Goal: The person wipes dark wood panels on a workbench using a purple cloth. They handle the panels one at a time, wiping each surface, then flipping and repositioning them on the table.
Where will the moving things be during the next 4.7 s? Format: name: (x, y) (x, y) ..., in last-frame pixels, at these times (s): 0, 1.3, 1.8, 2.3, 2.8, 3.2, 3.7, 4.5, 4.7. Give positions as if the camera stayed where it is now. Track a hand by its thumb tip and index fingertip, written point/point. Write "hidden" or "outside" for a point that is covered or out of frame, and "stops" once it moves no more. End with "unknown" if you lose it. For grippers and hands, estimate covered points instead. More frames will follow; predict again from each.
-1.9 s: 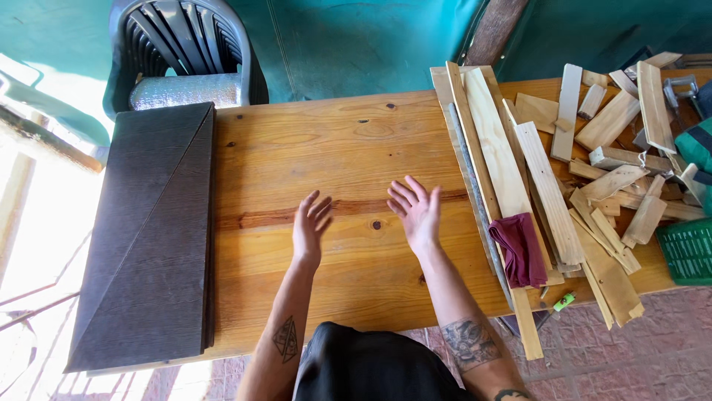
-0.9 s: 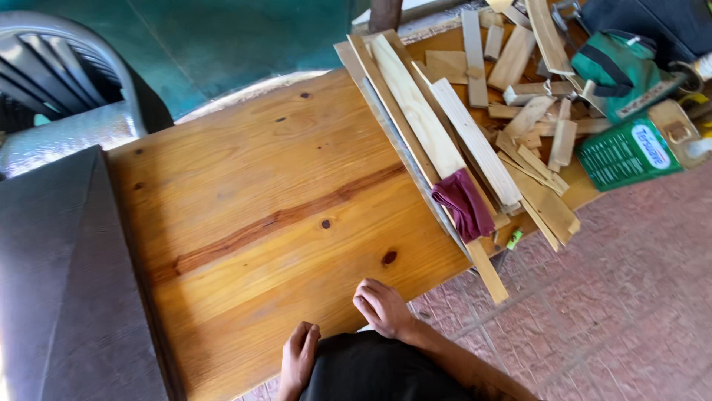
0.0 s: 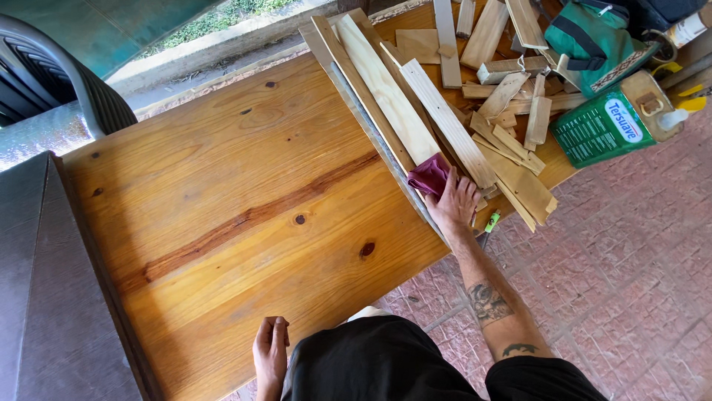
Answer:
purple cloth: (432, 178) (209, 321) outside outside (14, 381) outside (3, 317) (7, 265) (30, 285)
left hand: (279, 318)/(288, 331) (192, 363)/(201, 358) outside outside outside outside outside (95, 321)/(47, 313) (93, 320)/(45, 313)
right hand: (424, 195)/(455, 166) (244, 313)/(221, 294) outside outside (72, 371)/(33, 382) outside (58, 313)/(21, 323) (61, 264)/(21, 273) (78, 286)/(46, 297)

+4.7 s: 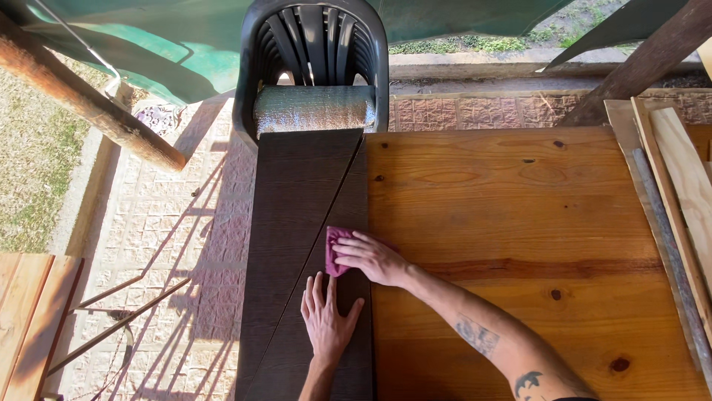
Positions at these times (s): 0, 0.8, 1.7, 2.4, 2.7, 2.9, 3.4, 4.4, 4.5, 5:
purple cloth: (343, 250) (369, 181) (361, 236) (350, 247) (317, 269) (330, 316) (304, 308) (293, 385) outside (294, 385)
left hand: (361, 300)/(331, 273) (361, 300)/(331, 272) (362, 298)/(322, 272) (353, 316)/(320, 297) (348, 353)/(315, 330) (333, 374)/(295, 357) (309, 400)/(280, 384) outside outside outside/(246, 400)
right hand: (355, 261)/(335, 260) (382, 185)/(362, 184) (377, 241)/(357, 245) (362, 258)/(342, 257) (327, 281)/(307, 279) (335, 333)/(311, 334) (308, 323)/(287, 323) outside outside outside

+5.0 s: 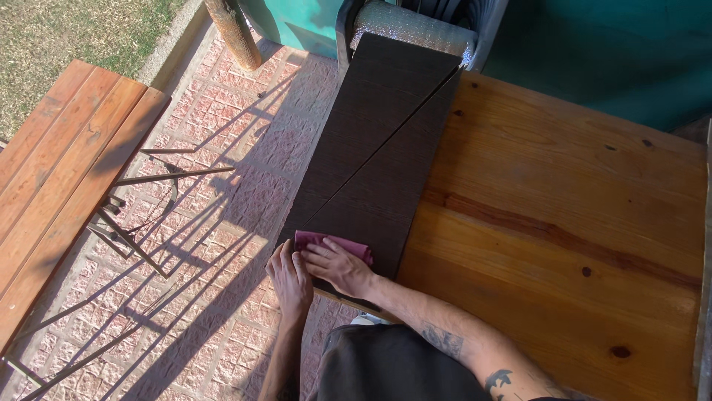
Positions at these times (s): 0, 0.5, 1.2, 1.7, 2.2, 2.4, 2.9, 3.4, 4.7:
purple cloth: (329, 248) (371, 272) (465, 271) (649, 338) outside outside outside stops
left hand: (296, 254)/(291, 240) (313, 252)/(300, 240) (425, 274)/(427, 253) (606, 328)/(612, 299) (668, 343)/(672, 314) (665, 339)/(667, 312) (612, 346)/(611, 319) (472, 294)/(465, 271) (377, 203)/(362, 186)
right hand: (321, 274)/(300, 265) (379, 289)/(363, 278) (478, 291)/(469, 272) (653, 355)/(669, 340) outside outside (700, 370)/(698, 348) (552, 296)/(546, 276) (418, 224)/(433, 219)

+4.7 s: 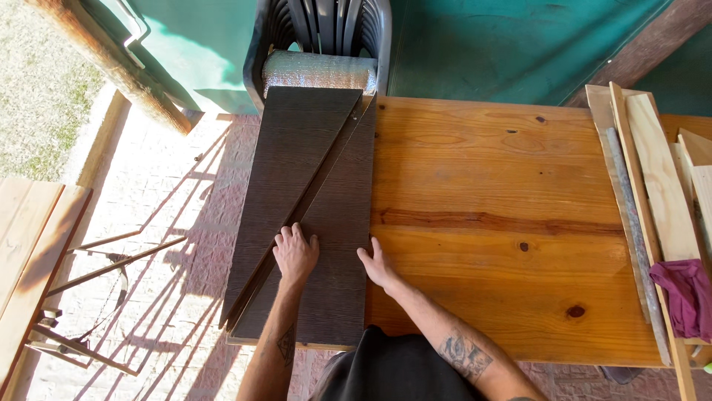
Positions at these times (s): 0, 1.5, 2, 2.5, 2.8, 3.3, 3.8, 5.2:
dark triangular wood panel: (323, 262) (533, 268) (556, 269) (558, 273) (557, 273) (564, 273) (567, 269) (592, 270)
left hand: (316, 239)/(298, 226) (508, 228)/(502, 219) (530, 236)/(523, 223) (540, 248)/(530, 231) (541, 249)/(529, 231) (548, 257)/(533, 231) (556, 263)/(535, 229) (553, 305)/(541, 274)
right hand: (358, 249)/(373, 239) (594, 255)/(589, 246) (613, 250)/(606, 243) (593, 253)/(602, 248) (595, 255)/(605, 250) (598, 259)/(617, 250) (599, 257)/(621, 248) (604, 306)/(614, 285)

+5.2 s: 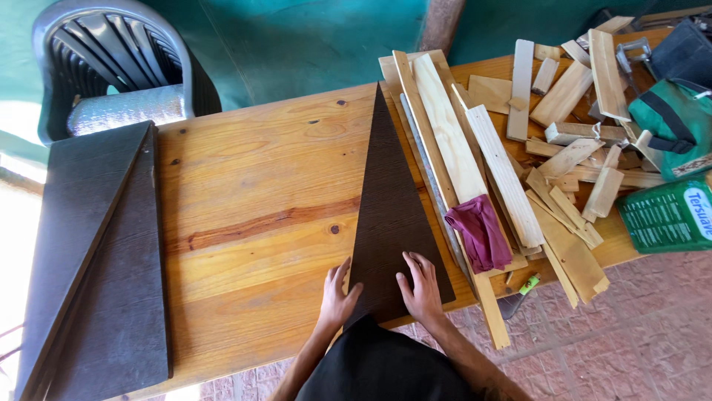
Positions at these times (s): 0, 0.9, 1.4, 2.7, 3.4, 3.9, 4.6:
purple cloth: (479, 232) (423, 239) (283, 280) (15, 296) (21, 297) (51, 228) (67, 189)
left hand: (361, 286)/(350, 258) (342, 298)/(339, 276) (272, 310)/(261, 289) (69, 325)/(30, 320) (55, 329)/outside (65, 301)/(30, 279) (73, 259)/(51, 240)
right hand: (399, 273)/(402, 251) (429, 258)/(430, 241) (301, 296)/(285, 282) (34, 305)/(15, 301) (42, 299)/(14, 306) (72, 236)/(48, 235) (87, 200)/(65, 196)

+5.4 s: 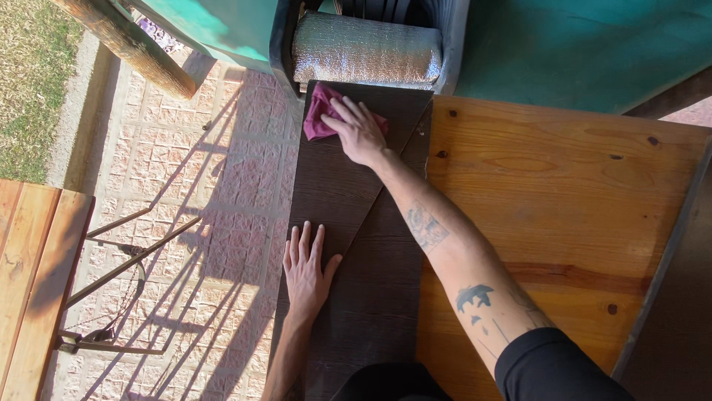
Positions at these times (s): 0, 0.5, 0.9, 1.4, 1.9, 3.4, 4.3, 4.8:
purple cloth: (328, 114) (358, 149) (320, 96) (380, 109) (304, 165) (282, 304) (312, 306) (295, 352)
left hand: (343, 257)/(323, 226) (336, 257)/(319, 226) (338, 256)/(321, 225) (338, 257)/(320, 227) (336, 257)/(319, 227) (298, 342)/(265, 328) (293, 362)/(257, 342) (298, 380)/(261, 352)
right hand: (340, 130)/(322, 118) (374, 161)/(354, 152) (328, 112)/(313, 98) (397, 116)/(380, 110) (320, 172)/(298, 172) (300, 306)/(274, 313) (329, 307)/(307, 310) (308, 356)/(289, 362)

